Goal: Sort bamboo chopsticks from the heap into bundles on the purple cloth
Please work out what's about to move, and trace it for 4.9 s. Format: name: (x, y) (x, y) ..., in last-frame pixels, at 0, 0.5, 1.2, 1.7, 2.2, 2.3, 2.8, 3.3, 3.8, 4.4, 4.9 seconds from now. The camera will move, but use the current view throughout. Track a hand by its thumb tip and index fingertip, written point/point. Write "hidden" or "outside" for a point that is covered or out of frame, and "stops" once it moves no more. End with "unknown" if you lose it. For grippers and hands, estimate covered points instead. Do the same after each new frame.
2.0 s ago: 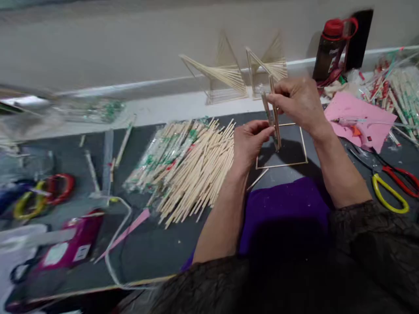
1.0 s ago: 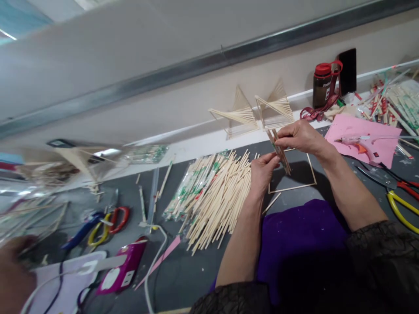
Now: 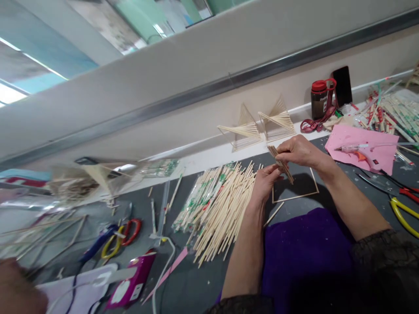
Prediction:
small bundle of bamboo chopsticks: (283, 165) (281, 165) (285, 140) (277, 148) (273, 166) (272, 161) (280, 160) (284, 159) (284, 160) (279, 152) (277, 154)
single bamboo chopstick: (277, 164) (276, 164) (216, 177) hidden hidden hidden hidden hidden hidden hidden hidden
single bamboo chopstick: (274, 215) (274, 215) (274, 215) (274, 213) (261, 176) (268, 164) (282, 158) (285, 159) (283, 160) (287, 223) (292, 272)
left hand: (286, 167)/(287, 166) (285, 166)/(288, 166) (214, 189)/(211, 189) (271, 220)/(271, 221) (260, 176)/(264, 170) (270, 167)/(274, 162) (283, 166)/(288, 166) (286, 165)/(291, 168) (286, 165)/(292, 167) (288, 226)/(287, 228) (273, 218)/(274, 219)
right hand: (278, 158)/(287, 163) (279, 156)/(286, 163) (281, 134)/(280, 138) (273, 142)/(270, 145) (267, 152)/(271, 157) (270, 150)/(271, 155) (276, 154)/(284, 160) (281, 153)/(285, 160) (279, 153)/(285, 160) (274, 146)/(277, 151) (273, 149)/(279, 157)

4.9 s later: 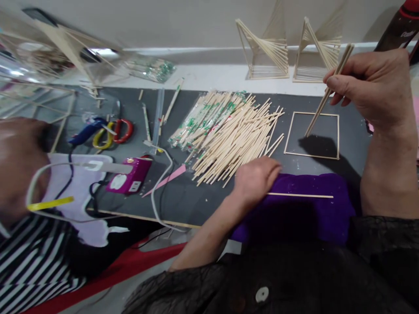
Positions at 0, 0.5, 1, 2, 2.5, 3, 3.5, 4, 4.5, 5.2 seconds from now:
small bundle of bamboo chopsticks: (329, 91) (327, 93) (322, 97) (319, 98) (320, 99) (305, 110) (312, 124) (305, 106) (294, 104) (300, 98)
single bamboo chopstick: hidden (254, 148) (273, 142) (271, 146) (278, 135) (280, 136) (280, 143) (284, 148) (286, 145) (282, 145)
left hand: (281, 169)/(280, 170) (259, 150)/(258, 146) (277, 147)/(278, 137) (271, 147)/(277, 140) (284, 126)/(283, 121) (286, 134)/(287, 130) (285, 134)/(288, 131) (290, 139)/(291, 136) (293, 143)/(292, 140) (289, 137)/(290, 138)
right hand: (325, 82)/(332, 96) (325, 81)/(332, 97) (321, 87)/(326, 101) (319, 84)/(318, 92) (318, 83)/(323, 96) (300, 91)/(310, 107) (296, 91)/(300, 104) (282, 111)/(285, 117) (292, 115)/(289, 122) (298, 106)/(294, 113)

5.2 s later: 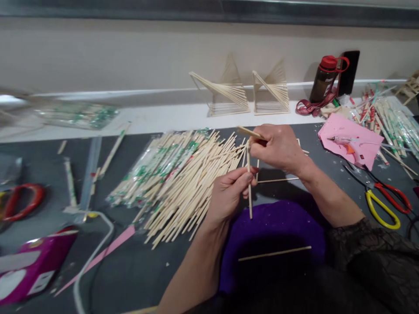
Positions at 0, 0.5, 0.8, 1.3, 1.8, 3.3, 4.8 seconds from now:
small bundle of bamboo chopsticks: (258, 137) (317, 110) (344, 97) (280, 130) (268, 146) (267, 151) (273, 139)
single bamboo chopstick: (249, 181) (247, 188) (245, 181) (239, 170) (258, 159) (260, 155) (278, 234)
left hand: (255, 173)/(257, 171) (253, 174)/(260, 174) (250, 167)/(254, 166) (245, 163)/(250, 162) (262, 156)/(266, 163) (265, 156)/(269, 168) (281, 242)/(282, 235)

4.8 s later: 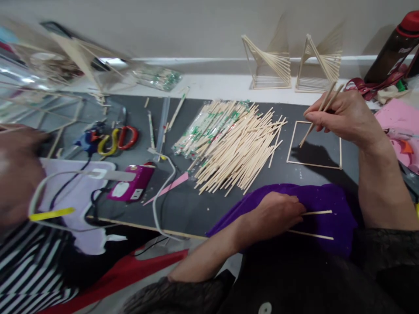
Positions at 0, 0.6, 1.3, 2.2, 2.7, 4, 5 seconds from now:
small bundle of bamboo chopsticks: (319, 115) (315, 117) (314, 120) (313, 120) (313, 121) (310, 123) (309, 125)
single bamboo chopstick: (301, 214) (296, 221) stops
handful of loose bamboo chopsticks: hidden hidden (228, 148) (226, 153) (225, 151) (234, 149) (221, 138)
left hand: (303, 222)/(303, 216) (264, 172)/(265, 168) (242, 161)/(237, 153) (205, 177)/(205, 176) (201, 175)/(204, 172) (213, 175)/(210, 175) (200, 156)/(191, 168)
right hand: (306, 116)/(305, 120) (301, 121)/(302, 123) (301, 122)/(302, 128) (301, 124)/(302, 125) (301, 124)/(301, 126) (297, 124)/(300, 130) (294, 125)/(295, 131)

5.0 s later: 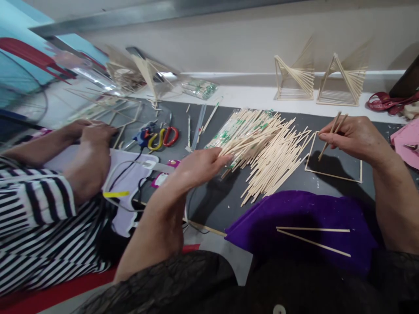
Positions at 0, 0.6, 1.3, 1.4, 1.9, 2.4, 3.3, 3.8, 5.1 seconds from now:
small bundle of bamboo chopsticks: (331, 136) (329, 137) (328, 138) (328, 138) (328, 138) (328, 136) (329, 137) (351, 116) (380, 94)
handful of loose bamboo chopsticks: (247, 143) (219, 116) (252, 138) (253, 138) (252, 145) hidden hidden hidden hidden
single bamboo chopstick: hidden hidden hidden hidden hidden hidden (255, 70) (321, 110) (311, 115)
left hand: (229, 157)/(221, 167) (220, 138)/(223, 147) (254, 150)/(251, 150) (251, 153)/(252, 147) (255, 126)/(255, 129) (272, 118)/(270, 114) (266, 70)/(261, 76) (333, 100)/(323, 100) (320, 90)/(313, 94)
right hand: (317, 135)/(317, 141) (316, 137)/(317, 143) (316, 136)/(317, 143) (316, 136)/(316, 143) (316, 136)/(315, 142) (318, 135)/(316, 140) (320, 135)/(318, 142) (333, 115)/(324, 115) (411, 73)/(396, 83)

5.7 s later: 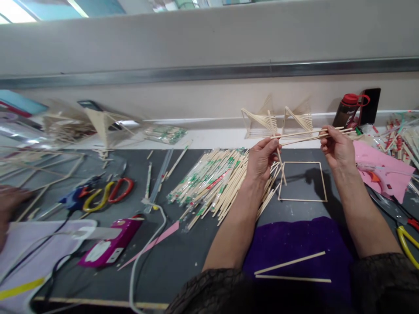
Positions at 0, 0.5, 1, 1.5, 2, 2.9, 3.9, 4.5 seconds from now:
small bundle of bamboo chopsticks: (313, 136) (327, 133) (302, 155) (298, 157) (298, 158) (301, 160) stops
single bamboo chopstick: (278, 148) (278, 148) (294, 153) (294, 158) (294, 158) hidden hidden hidden
left hand: (282, 139)/(279, 137) (281, 139)/(278, 139) (298, 155)/(299, 155) (294, 162)/(297, 163) (292, 161)/(297, 162) (296, 164)/(301, 166) (300, 170)/(306, 170) (305, 171)/(308, 171)
right hand: (326, 124)/(325, 128) (332, 120)/(330, 127) (297, 149)/(296, 156) (293, 157)/(292, 162) (293, 153)/(295, 161) (294, 159)/(297, 163) (298, 158)/(297, 162) (299, 158)/(297, 162)

